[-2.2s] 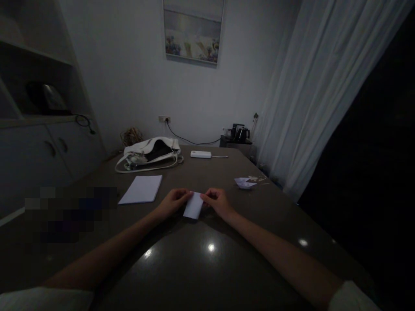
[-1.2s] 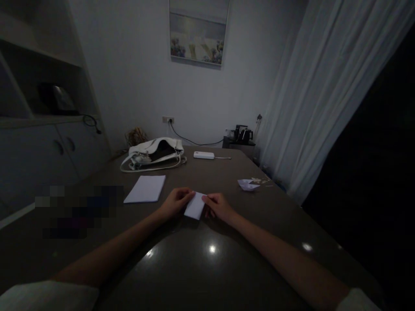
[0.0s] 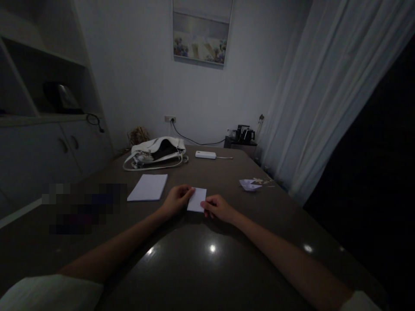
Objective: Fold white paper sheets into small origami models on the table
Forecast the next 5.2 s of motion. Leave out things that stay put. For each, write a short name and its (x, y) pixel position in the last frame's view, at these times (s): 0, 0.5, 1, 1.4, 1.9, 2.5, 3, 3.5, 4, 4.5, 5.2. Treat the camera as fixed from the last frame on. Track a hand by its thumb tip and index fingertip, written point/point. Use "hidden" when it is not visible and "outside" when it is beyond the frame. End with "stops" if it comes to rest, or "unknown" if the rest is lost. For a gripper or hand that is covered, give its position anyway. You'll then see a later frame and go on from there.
folded white paper sheet: (197, 200) (196, 198) (200, 193) (199, 200) (199, 207) (199, 217) (197, 210) (195, 200) (199, 196) (199, 204) (200, 209)
left hand: (197, 190)/(195, 197) (195, 188)/(192, 195) (202, 202)/(198, 210) (201, 198)/(194, 214) (203, 204)/(193, 217) (201, 201)/(194, 213) (199, 194)/(195, 205) (193, 185)/(193, 198) (196, 190)/(201, 182) (202, 195)/(205, 191) (203, 207)/(201, 202)
right hand: (200, 203)/(205, 212) (200, 205)/(203, 214) (202, 199)/(203, 210) (201, 203)/(206, 214) (206, 194)/(208, 211) (203, 201)/(206, 213) (201, 203)/(204, 215) (199, 207)/(204, 216) (202, 201)/(205, 216) (202, 199)/(206, 203) (202, 199)/(203, 202)

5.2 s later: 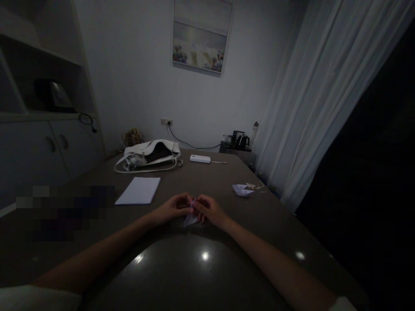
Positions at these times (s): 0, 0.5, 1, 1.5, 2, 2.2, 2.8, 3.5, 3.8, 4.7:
left hand: (194, 211)/(193, 207) (195, 210)/(193, 208) (190, 196)/(190, 198) (192, 202)/(194, 199) (189, 208)/(190, 203) (189, 209)/(189, 205) (190, 215)/(193, 211) stops
right hand: (194, 204)/(194, 207) (195, 203)/(195, 208) (203, 197)/(205, 202) (197, 206)/(197, 201) (198, 211)/(193, 205) stops

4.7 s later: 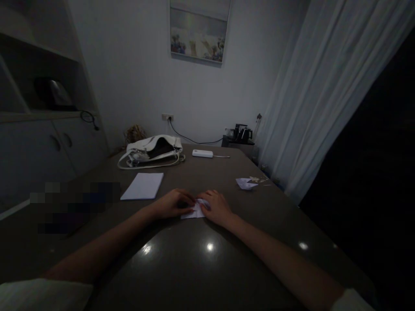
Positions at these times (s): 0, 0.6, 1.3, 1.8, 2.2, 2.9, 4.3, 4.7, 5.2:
left hand: (193, 211)/(197, 208) (193, 212)/(198, 208) (193, 211)/(197, 208) (193, 210)/(197, 209) (194, 201)/(196, 200) (191, 203)/(190, 204) (184, 210)/(185, 213) (184, 210)/(185, 213) (185, 209)/(191, 208)

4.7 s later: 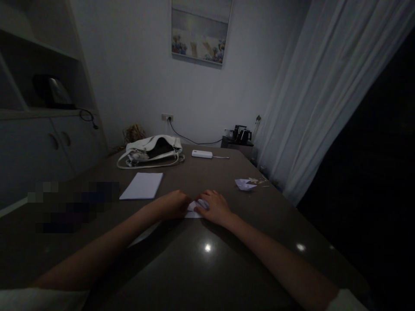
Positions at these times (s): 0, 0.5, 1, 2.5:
left hand: (184, 211)/(185, 213) (184, 210)/(190, 209) (187, 207)/(184, 210) (185, 207)/(187, 204)

